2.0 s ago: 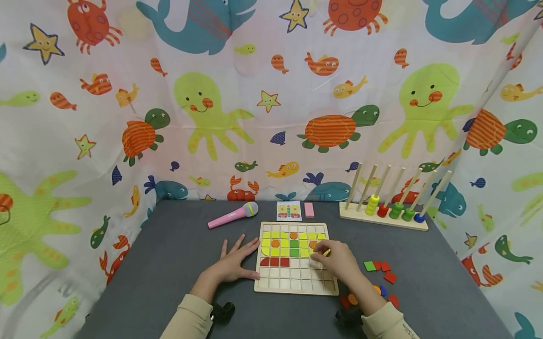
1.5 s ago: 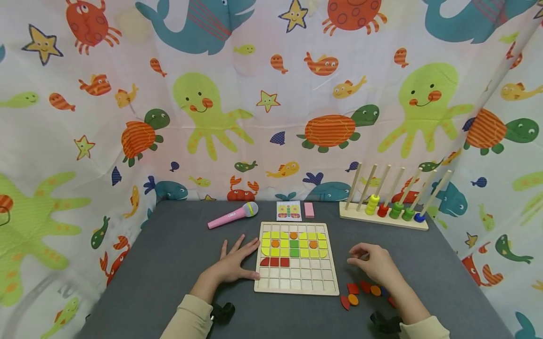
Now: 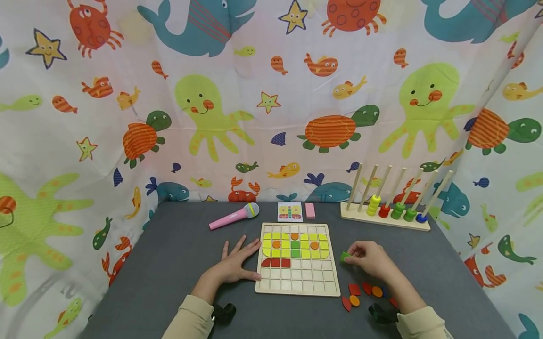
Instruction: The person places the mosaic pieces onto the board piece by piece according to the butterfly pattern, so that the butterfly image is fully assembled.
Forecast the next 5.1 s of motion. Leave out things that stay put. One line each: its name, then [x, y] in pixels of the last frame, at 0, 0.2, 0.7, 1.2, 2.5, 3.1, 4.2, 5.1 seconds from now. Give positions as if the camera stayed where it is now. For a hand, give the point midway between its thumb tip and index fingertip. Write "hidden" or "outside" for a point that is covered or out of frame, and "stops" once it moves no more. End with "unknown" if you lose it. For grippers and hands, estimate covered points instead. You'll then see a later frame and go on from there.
green square tile: [344, 256] [329, 258] [302, 262] [296, 263] stops
red quarter-circle tile: [388, 267] [388, 267] [388, 267] [388, 267] hidden [389, 266] [321, 252] [353, 262]
right hand: [347, 257] [333, 255] [305, 257] [297, 260] [364, 257] [390, 265] [325, 251] [391, 276]

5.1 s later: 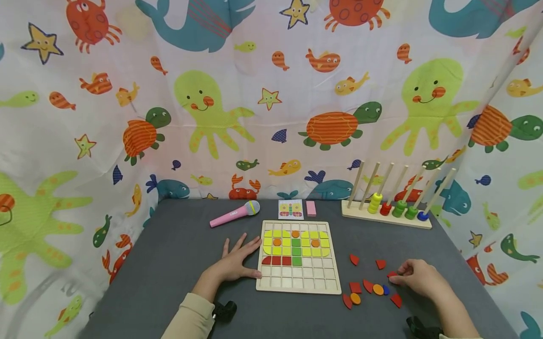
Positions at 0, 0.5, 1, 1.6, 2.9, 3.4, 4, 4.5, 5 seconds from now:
red square tile: [393, 276] [377, 261] [329, 252] [307, 258] stops
red square tile: [356, 287] [356, 287] [356, 287] [356, 287] [356, 287] [356, 287] [356, 287] [355, 287] [354, 267]
right hand: [393, 274] [378, 261] [333, 251] [309, 255] [349, 254] [380, 260] [367, 275] [359, 283] [356, 263]

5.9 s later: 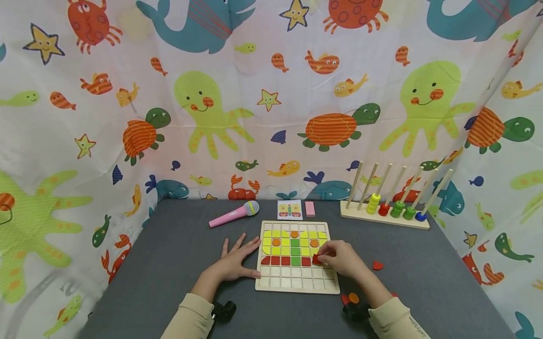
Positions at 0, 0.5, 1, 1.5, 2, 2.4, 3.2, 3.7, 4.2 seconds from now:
red quarter-circle tile: [378, 266] [378, 266] [378, 266] [378, 265] [377, 265] [368, 261] [330, 264] stops
right hand: [320, 256] [319, 257] [320, 257] [360, 257] [378, 265] [368, 260] [330, 257] stops

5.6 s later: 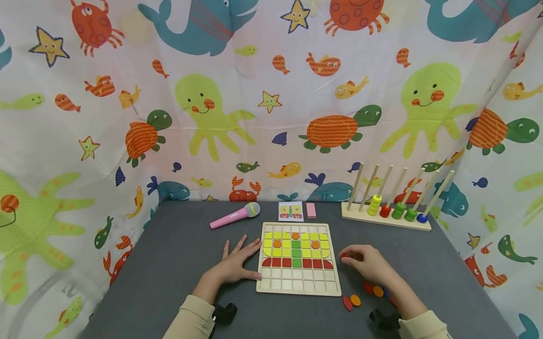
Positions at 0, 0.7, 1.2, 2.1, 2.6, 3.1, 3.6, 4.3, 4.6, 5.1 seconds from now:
red quarter-circle tile: [344, 259] [330, 274] stops
orange round tile: [378, 292] hidden hidden [378, 291] [369, 272] [328, 265] [320, 273] stops
right hand: [342, 257] [330, 269] [333, 266] [375, 290] [367, 273] [331, 263] [321, 268] [328, 265] [327, 269] [345, 289]

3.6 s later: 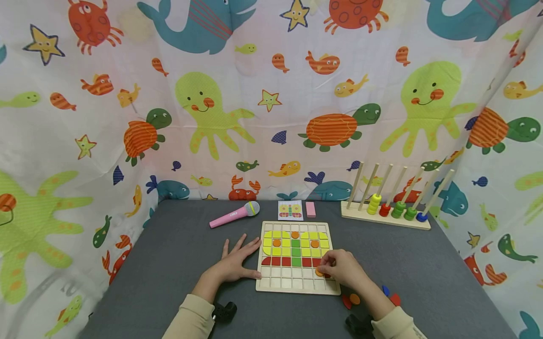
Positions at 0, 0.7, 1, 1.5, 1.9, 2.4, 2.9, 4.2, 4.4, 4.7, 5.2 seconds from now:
red quarter-circle tile: [347, 302] [347, 302] [347, 302] [347, 303] [349, 296] [334, 265] [315, 263] [308, 271] stops
right hand: [321, 267] [327, 264] [326, 268] [344, 288] [350, 296] [334, 266] [316, 261] [310, 266] [312, 266] [326, 260] [366, 265]

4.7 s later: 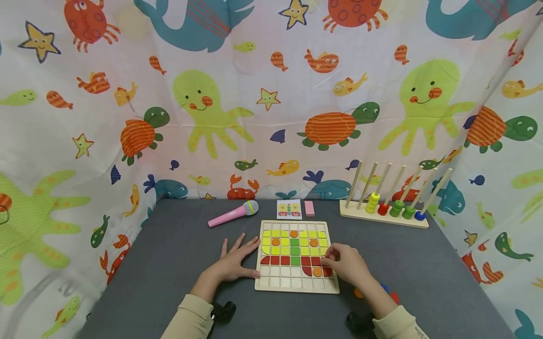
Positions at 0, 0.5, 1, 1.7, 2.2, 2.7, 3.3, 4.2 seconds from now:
blue semicircle tile: [384, 288] [384, 288] [383, 286] [348, 264] [303, 267] [295, 271] stops
right hand: [325, 259] [365, 264] [383, 286] [350, 262] [307, 264] [297, 269] [303, 260] [388, 286]

